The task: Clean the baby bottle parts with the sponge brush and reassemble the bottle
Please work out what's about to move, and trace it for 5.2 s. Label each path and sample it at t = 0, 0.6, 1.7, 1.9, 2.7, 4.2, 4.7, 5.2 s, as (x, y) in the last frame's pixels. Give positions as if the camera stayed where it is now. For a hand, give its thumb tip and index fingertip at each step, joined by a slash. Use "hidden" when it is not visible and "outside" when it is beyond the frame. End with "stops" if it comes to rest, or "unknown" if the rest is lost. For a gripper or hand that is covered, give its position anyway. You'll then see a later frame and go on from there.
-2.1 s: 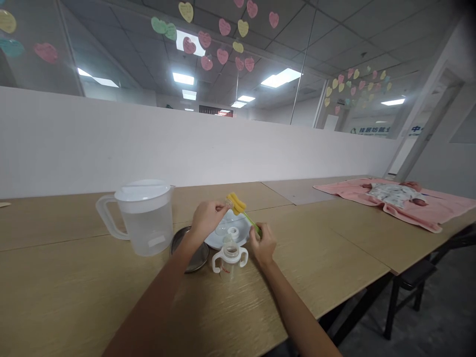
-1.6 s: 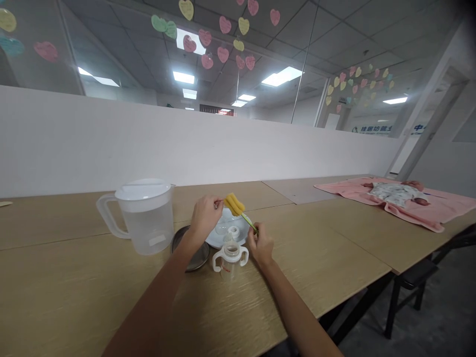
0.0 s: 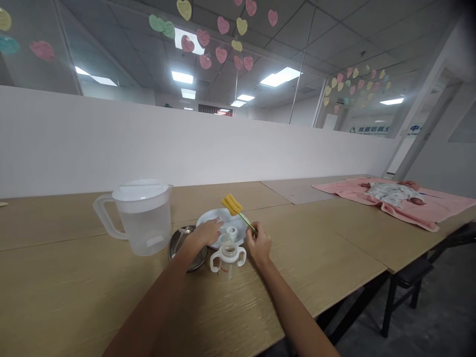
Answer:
clear bottle cap: (221, 226) (218, 217) (226, 209) (222, 207) hidden (189, 237) stops
clear silicone nipple: (227, 239) (227, 239) (227, 239) (227, 239) (227, 239) (225, 239) (218, 202) (187, 245)
left hand: (221, 232)/(224, 227) (221, 224)/(219, 221) (235, 204)/(233, 200) (225, 201)/(223, 204) unknown

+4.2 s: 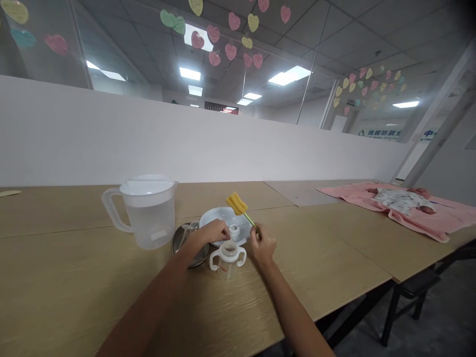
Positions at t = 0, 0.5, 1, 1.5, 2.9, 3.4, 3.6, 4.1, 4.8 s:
clear silicone nipple: (228, 237) (223, 201) (191, 241) (189, 246) hidden (191, 252) (191, 252) (191, 252) hidden
white screw collar ring: (234, 231) (234, 231) (234, 231) (234, 231) (227, 232) (232, 206) (232, 214) (204, 200) (192, 250)
left hand: (229, 239)/(232, 241) (222, 205)/(217, 200) (190, 240)/(195, 238) (195, 243)/(194, 242) (227, 242)/(228, 242) (230, 218)/(241, 213) (236, 218)/(235, 222) (203, 211)/(202, 213) (202, 235)/(195, 236)

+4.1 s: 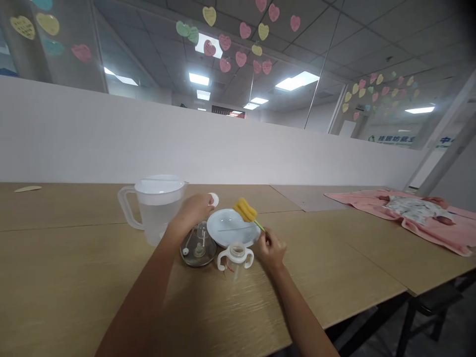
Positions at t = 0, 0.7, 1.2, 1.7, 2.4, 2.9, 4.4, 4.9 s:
yellow sponge brush with green handle: (253, 218) (256, 217) (257, 216) (269, 220) (249, 227) (250, 227) hidden hidden
clear baby bottle with white handles: (236, 262) (236, 262) (238, 260) (235, 212) (219, 215) (220, 214) (240, 263) (238, 264)
white screw collar ring: (213, 199) (199, 249) stops
left hand: (212, 211)/(211, 213) (209, 235)/(203, 235) (239, 269)/(245, 248) (245, 221)/(241, 203) (229, 221)/(231, 218) (227, 217)/(233, 216) (249, 275)/(255, 250) (203, 225)/(198, 228)
right hand: (263, 234)/(260, 232) (265, 233)/(263, 231) (266, 232)/(263, 230) (280, 228)/(268, 234) (266, 229)/(266, 241) (272, 227)/(268, 237) (262, 227)/(258, 223) (265, 226)/(263, 225)

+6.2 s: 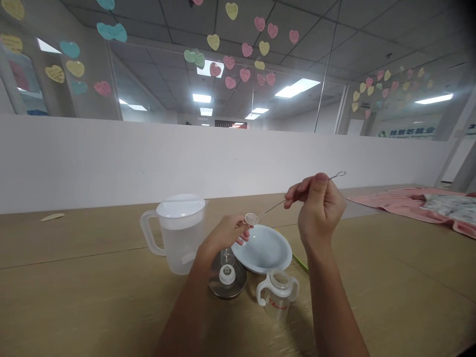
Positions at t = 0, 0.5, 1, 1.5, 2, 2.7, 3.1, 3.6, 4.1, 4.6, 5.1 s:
clear straw with valve disc and white weight: (246, 229) (257, 229) (266, 226) (262, 216) (267, 222) (268, 216) (285, 215) (264, 216) (264, 224) (264, 231) (285, 240)
thin wire straw brush: (297, 195) hidden (353, 186) (355, 185) (343, 216) (302, 218) (373, 216) (305, 240) (287, 246) (288, 245) hidden
left hand: (251, 226)/(252, 231) (255, 227)/(262, 235) (269, 219)/(273, 221) (265, 210)/(268, 218) (270, 221)/(272, 232) (270, 214)/(273, 225) (282, 221)/(289, 225) (264, 218)/(269, 224) (261, 244)/(263, 247) (266, 226)/(270, 228) (297, 240)/(299, 243)
right hand: (315, 173)/(296, 193) (305, 181)/(292, 201) (278, 196)/(274, 213) (290, 187)/(283, 203) (295, 185)/(286, 198) (278, 186)/(276, 210) (389, 167)/(364, 201) (442, 197)/(423, 216) (305, 228)/(298, 242) (299, 236)/(292, 249) (296, 236)/(289, 248)

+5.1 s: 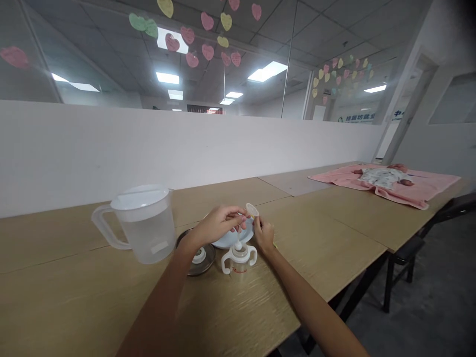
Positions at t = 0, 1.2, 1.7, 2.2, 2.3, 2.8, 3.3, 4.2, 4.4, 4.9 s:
clear straw with valve disc and white weight: (242, 220) (242, 252) hidden hidden hidden (238, 249) hidden hidden hidden hidden
clear silicone nipple: hidden hidden (249, 222) (257, 230) (258, 232) (256, 231) (241, 241) stops
white screw collar ring: (199, 256) hidden (246, 227) (254, 235) (255, 236) (254, 236) (239, 247) stops
right hand: (257, 216)/(252, 226) (257, 217)/(254, 220) (254, 210)/(240, 208) (274, 235)/(258, 234) (265, 227)/(253, 230) (250, 238)/(251, 229) (240, 245)/(238, 234) (244, 246)/(240, 239) (248, 245)/(243, 236) (247, 243)/(241, 241)

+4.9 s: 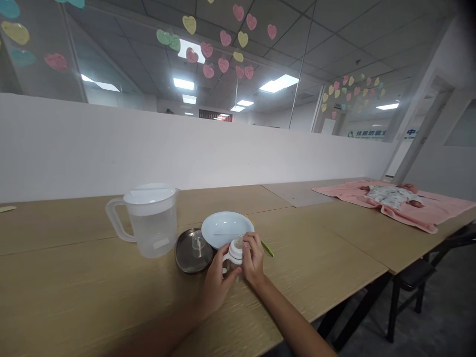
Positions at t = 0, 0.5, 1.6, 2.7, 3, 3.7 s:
right hand: (245, 246)/(239, 244) (239, 251)/(233, 239) (245, 249)/(243, 250) (240, 251)/(238, 234) (233, 254)/(236, 241) (235, 252)/(237, 245)

